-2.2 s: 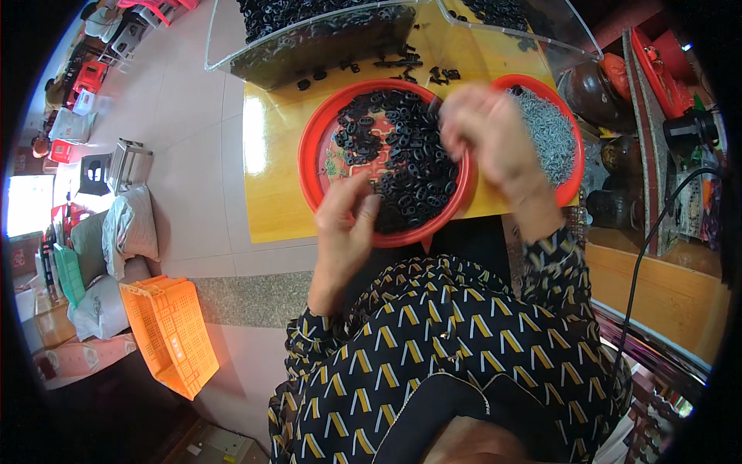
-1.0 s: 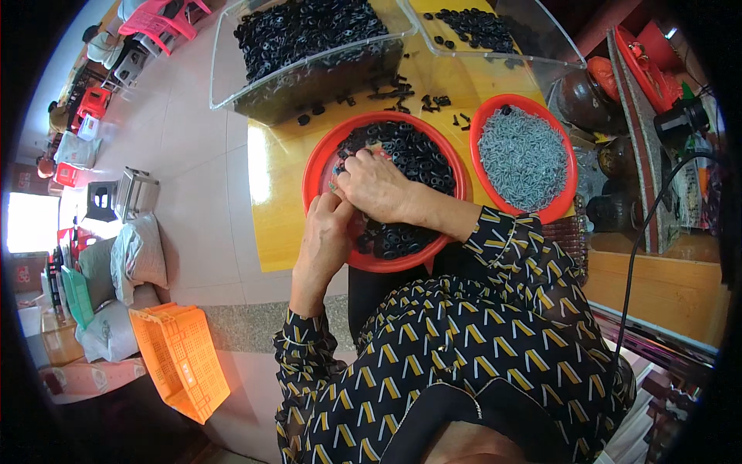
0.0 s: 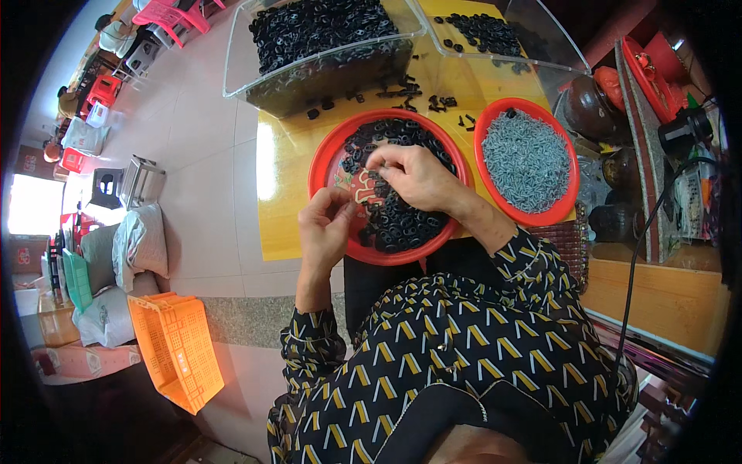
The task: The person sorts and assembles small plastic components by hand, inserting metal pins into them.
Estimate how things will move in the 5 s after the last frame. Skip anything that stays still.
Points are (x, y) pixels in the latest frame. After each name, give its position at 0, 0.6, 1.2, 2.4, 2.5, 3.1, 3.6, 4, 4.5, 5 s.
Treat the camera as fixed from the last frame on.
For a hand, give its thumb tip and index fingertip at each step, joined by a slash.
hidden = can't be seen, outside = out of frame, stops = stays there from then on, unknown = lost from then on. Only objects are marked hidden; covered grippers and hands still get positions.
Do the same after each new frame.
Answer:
small black plastic lever piece: (373, 174) hidden hidden (398, 205) (398, 206) (393, 209) (397, 210) (407, 203) (435, 185) (438, 183)
small metal pin: hidden (347, 198) (345, 199) (391, 206) (391, 207) (389, 210) (395, 212) (404, 205) (430, 187) (431, 184)
left hand: (354, 205)/(350, 200) (345, 205)/(342, 196) (336, 201)/(338, 200) (377, 210)/(377, 201) (377, 209)/(376, 200) (378, 214)/(378, 201) (389, 215)/(387, 202) (397, 210)/(394, 193) (402, 170)/(398, 161) (399, 189)/(396, 179)
right hand: (382, 170)/(376, 168) (360, 201)/(357, 208) (366, 189)/(365, 188) (401, 207)/(400, 204) (401, 206)/(399, 204) (398, 213)/(398, 210) (399, 214)/(400, 212) (408, 207)/(409, 205) (437, 189)/(433, 182) (440, 186)/(436, 185)

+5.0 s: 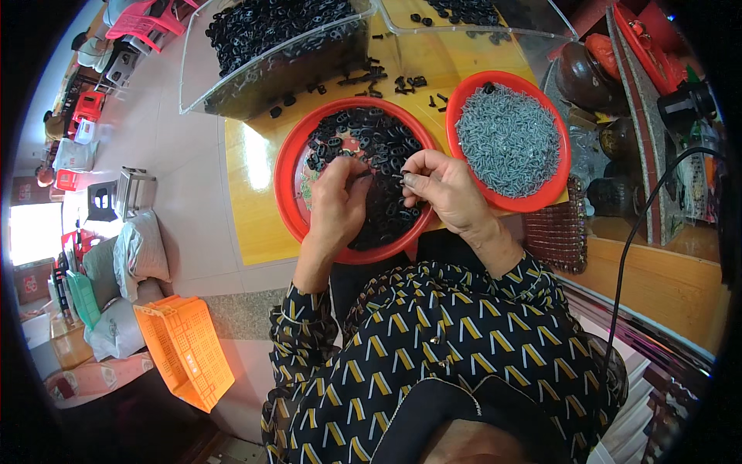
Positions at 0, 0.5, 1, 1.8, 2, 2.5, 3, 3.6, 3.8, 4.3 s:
small black plastic lever piece: (405, 174) (380, 189) (378, 198) (373, 207) (372, 208) hidden hidden hidden hidden hidden
black plastic hook body: (355, 176) (368, 198) (357, 204) (367, 210) (366, 212) (363, 217) (360, 209) hidden hidden hidden
left hand: (366, 183)/(362, 172) (369, 206)/(365, 191) (355, 211)/(356, 189) (366, 222)/(363, 198) (366, 222)/(364, 199) (363, 224)/(359, 203) (361, 218)/(357, 194) (345, 224)/(335, 202) (312, 218)/(304, 205) (315, 196)/(313, 195)
right hand: (407, 178)/(403, 176) (387, 186)/(381, 184) (381, 202)/(380, 197) (376, 213)/(375, 207) (375, 212)/(374, 207) (368, 217)/(371, 212) (367, 206)/(367, 207) (380, 183)/(383, 189) (433, 39)/(424, 47) (346, 167)/(356, 161)

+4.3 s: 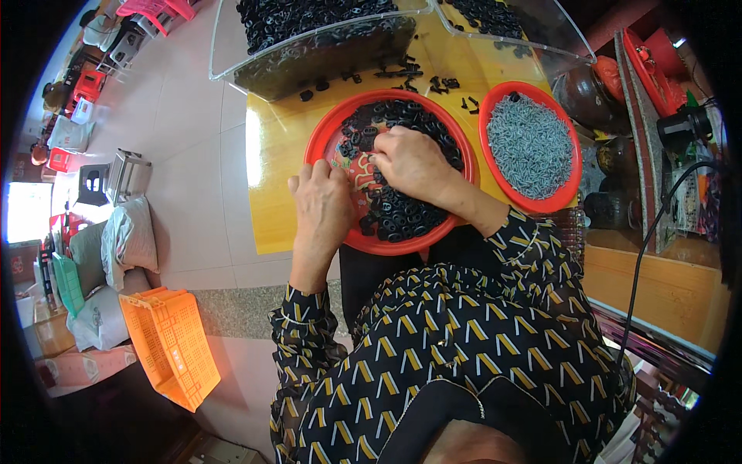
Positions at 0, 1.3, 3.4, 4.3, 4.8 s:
small black plastic lever piece: hidden (404, 184) (427, 185) (423, 191) (424, 193)
small metal pin: hidden (379, 189) (417, 185) (417, 196) (416, 196)
left hand: (342, 185)/(340, 183) (376, 192)/(374, 188) (404, 141)/(410, 127) (403, 199)/(400, 185) (399, 207)/(397, 191)
right hand: (377, 157)/(386, 153) (403, 187)/(401, 185) (428, 186)/(426, 187) (425, 194)/(423, 190) (424, 197)/(423, 193)

